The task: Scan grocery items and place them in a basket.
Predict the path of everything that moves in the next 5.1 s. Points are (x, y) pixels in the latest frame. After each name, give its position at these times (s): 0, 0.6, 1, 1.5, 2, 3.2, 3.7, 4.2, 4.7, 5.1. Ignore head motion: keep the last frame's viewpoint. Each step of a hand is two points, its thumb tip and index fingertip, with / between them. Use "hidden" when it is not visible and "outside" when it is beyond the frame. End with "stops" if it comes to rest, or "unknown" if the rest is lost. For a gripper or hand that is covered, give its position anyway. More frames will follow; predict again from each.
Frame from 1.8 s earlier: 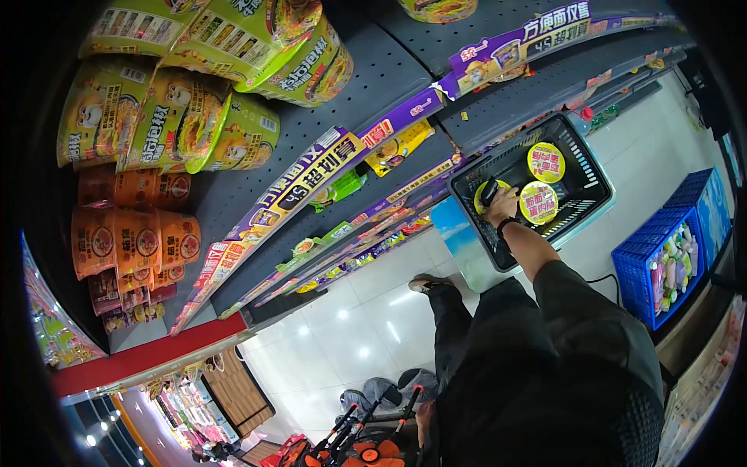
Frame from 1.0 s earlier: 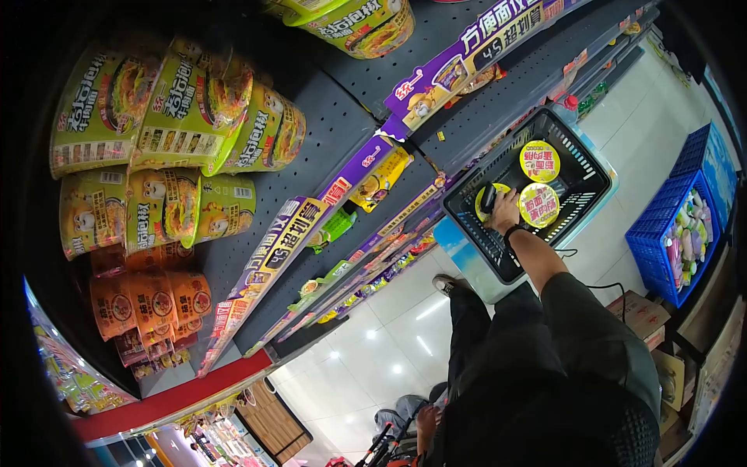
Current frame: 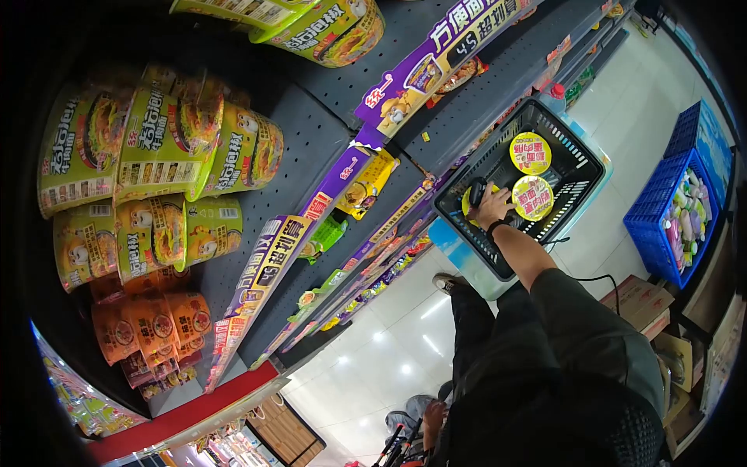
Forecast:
black barcode scanner: (477, 193) (479, 195) (478, 191) (474, 193) (490, 192) (541, 288) (499, 327) (535, 317) (511, 346) (479, 399)
yellow instant noodle cup: (480, 203) (480, 203) (482, 200) (483, 200) (480, 213) (466, 302) (410, 304) (435, 303) (422, 298) (408, 302)
left hand: (443, 401)/(442, 397) (443, 400)/(440, 396) (440, 398)/(439, 394) (441, 400)/(440, 393) (436, 378)/(430, 372) (478, 354)/(429, 304) (380, 370)/(386, 314) (431, 367)/(415, 318) (414, 342)/(402, 311) (401, 343)/(385, 317)
right hand: (469, 213)/(494, 179) (464, 213)/(498, 180) (466, 208)/(499, 177) (465, 214)/(494, 178) (472, 206)/(503, 179) (520, 318)/(508, 294) (467, 367)/(462, 330) (503, 354)/(496, 326) (523, 372)/(518, 327) (502, 416)/(496, 389)

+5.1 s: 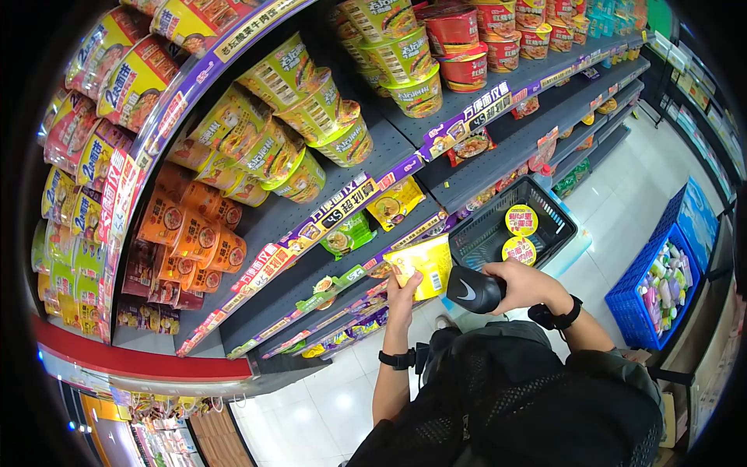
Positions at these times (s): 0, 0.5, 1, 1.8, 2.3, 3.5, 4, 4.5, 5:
black barcode scanner: (475, 290) (461, 316) (471, 314) (483, 286) (517, 230) (509, 221) (512, 221) (510, 222) (511, 215)
yellow instant noodle cup: (421, 267) (413, 283) (244, 245) (257, 231) (256, 221) stops
yellow instant noodle cup: (518, 251) (518, 251) (518, 251) (518, 251) (518, 251) (526, 245) (522, 248) (520, 247) (501, 248)
left hand: (418, 271)/(409, 259) (408, 301)/(385, 284) (254, 275)/(208, 282) (265, 241)/(223, 251) (327, 235)/(297, 231) (428, 329)/(415, 323) (431, 329)/(418, 324) (432, 327)/(419, 320) (444, 306)/(433, 295)
right hand: (493, 311)/(487, 282) (473, 341)/(466, 310) (475, 340)/(465, 300) (483, 310)/(480, 278) (512, 245)/(514, 240) (505, 233)/(520, 222) (504, 238)/(523, 216) (502, 238)/(520, 217) (499, 227)/(513, 214)

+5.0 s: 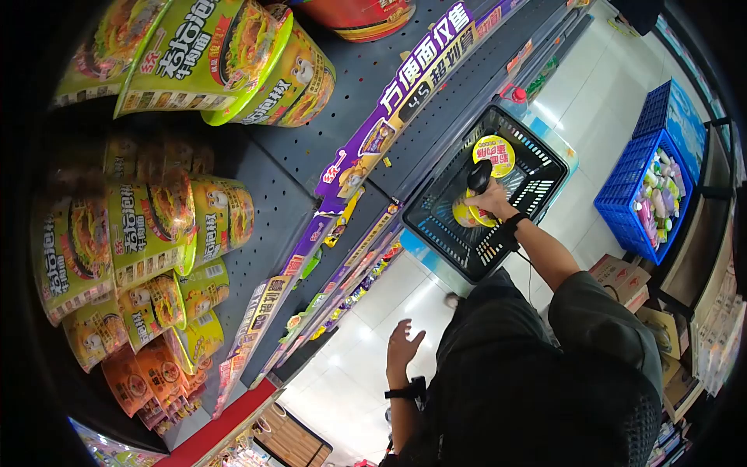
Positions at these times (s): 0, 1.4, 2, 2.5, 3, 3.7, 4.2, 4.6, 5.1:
black barcode scanner: (480, 179) (449, 319) (365, 400) (351, 446) (347, 456) (358, 456) (364, 442) (360, 429) (483, 351)
yellow instant noodle cup: (474, 210) (409, 334) (359, 377) (320, 376) (314, 384) (175, 381) (168, 347) (157, 332) (157, 332)
left hand: (426, 329)/(410, 317) (399, 384)/(371, 342) (340, 421)/(335, 385) (314, 415)/(288, 393) (310, 432)/(280, 406) (211, 449)/(186, 454) (189, 415)/(171, 427) (224, 427)/(205, 435) (422, 328)/(417, 305)
right hand: (469, 201)/(483, 175) (446, 333)/(443, 334) (368, 415)/(364, 407) (366, 459)/(355, 442) outside/(349, 454) (369, 466)/(366, 456) (371, 453)/(373, 442) (365, 444)/(369, 430) (471, 374)/(481, 358)

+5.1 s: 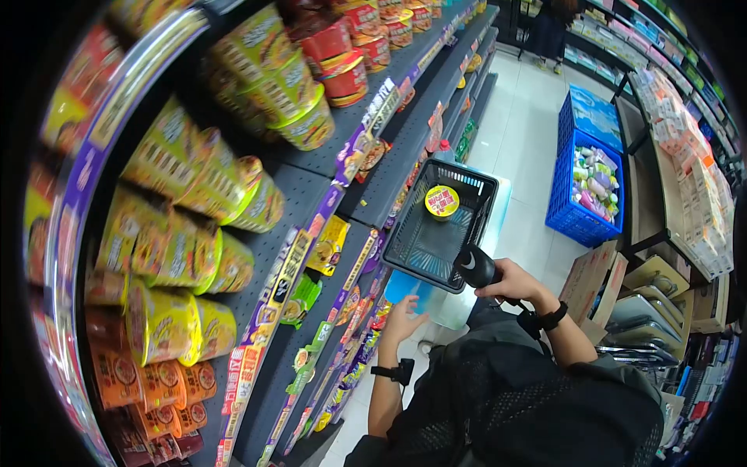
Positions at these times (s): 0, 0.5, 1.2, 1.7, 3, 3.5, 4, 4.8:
black barcode scanner: (476, 267) (517, 184) (532, 186) (529, 192) (406, 435) (402, 452) (421, 455) (437, 444)
yellow instant noodle cup: (441, 201) (441, 201) (443, 202) (457, 218) (357, 376) (347, 408) (134, 383) (113, 346)
left hand: (427, 313)/(416, 297) (456, 217)/(443, 201) (469, 189)/(455, 164) (482, 201)/(461, 182) (315, 407)/(323, 383) (320, 456)/(291, 426) (161, 463)/outside (110, 397)/(104, 422)
right hand: (477, 292)/(480, 281) (517, 193)/(517, 193) (532, 188)/(533, 192) (529, 197)/(529, 199) (421, 457)/(404, 430) outside/(396, 449) outside/(418, 451) (449, 465)/(437, 440)

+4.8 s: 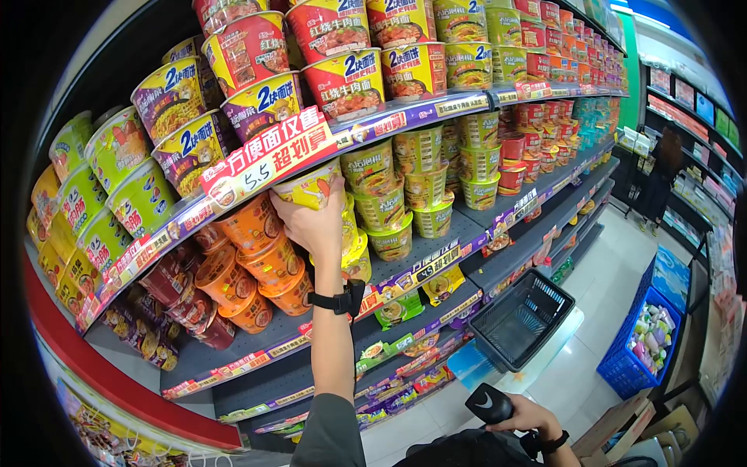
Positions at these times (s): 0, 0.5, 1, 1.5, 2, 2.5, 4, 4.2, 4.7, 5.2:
black barcode scanner: (489, 404) (494, 406) (536, 375) (560, 405) (596, 392) (616, 392) (655, 286) (654, 279) (660, 263) (658, 245)
yellow instant noodle cup: (308, 187) (310, 184) (323, 177) (323, 177) (323, 177) (323, 177) hidden hidden hidden hidden
left hand: (338, 178)/(271, 190) (346, 189)/(278, 196) (436, 412)/(428, 395) (436, 408)/(420, 396) (514, 377)/(497, 367) (573, 350)/(562, 340) (578, 264)/(573, 269) (593, 250)/(589, 248) (619, 189)/(615, 184) (594, 164)/(590, 152)
right hand: (490, 428)/(487, 407) (494, 430)/(491, 406) (529, 389)/(537, 380) (553, 411)/(559, 412) (590, 391)/(592, 395) (610, 392)/(610, 395) (653, 286)/(654, 290) (652, 279)/(651, 283) (658, 262)/(657, 265) (657, 243)/(657, 247)

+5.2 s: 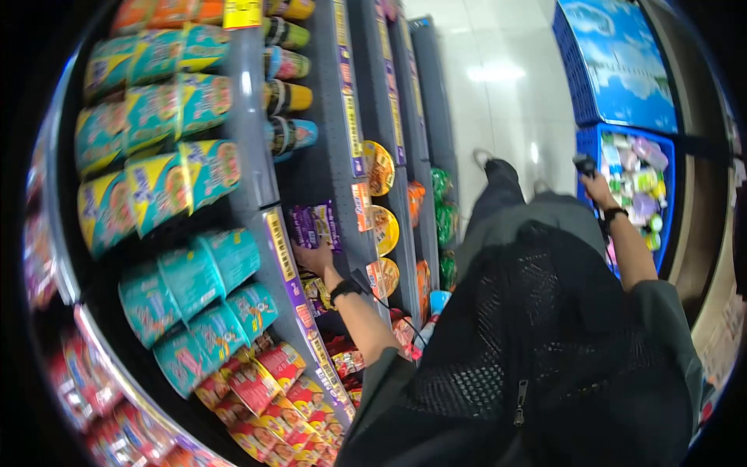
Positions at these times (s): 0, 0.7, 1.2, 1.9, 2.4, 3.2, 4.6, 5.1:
black barcode scanner: (586, 167) (535, 156) (539, 140) (544, 284) (646, 198) (538, 406) (571, 336) (544, 341)
purple instant noodle packet: (302, 225) (296, 219) (367, 267) (485, 402) (510, 325) (538, 430) (456, 383) (441, 383)
left hand: (320, 235)/(291, 235) (300, 223)/(286, 228) (365, 281)/(352, 278) (489, 408)/(489, 411) (496, 343)/(499, 336) (534, 434)/(531, 438) (456, 387)/(451, 385) (449, 380)/(442, 380)
right hand: (580, 173)/(583, 169) (533, 162)/(538, 165) (538, 151)/(543, 150) (563, 292)/(545, 277) (637, 217)/(636, 202) (551, 406)/(531, 402) (572, 339)/(577, 340) (546, 347)/(551, 343)

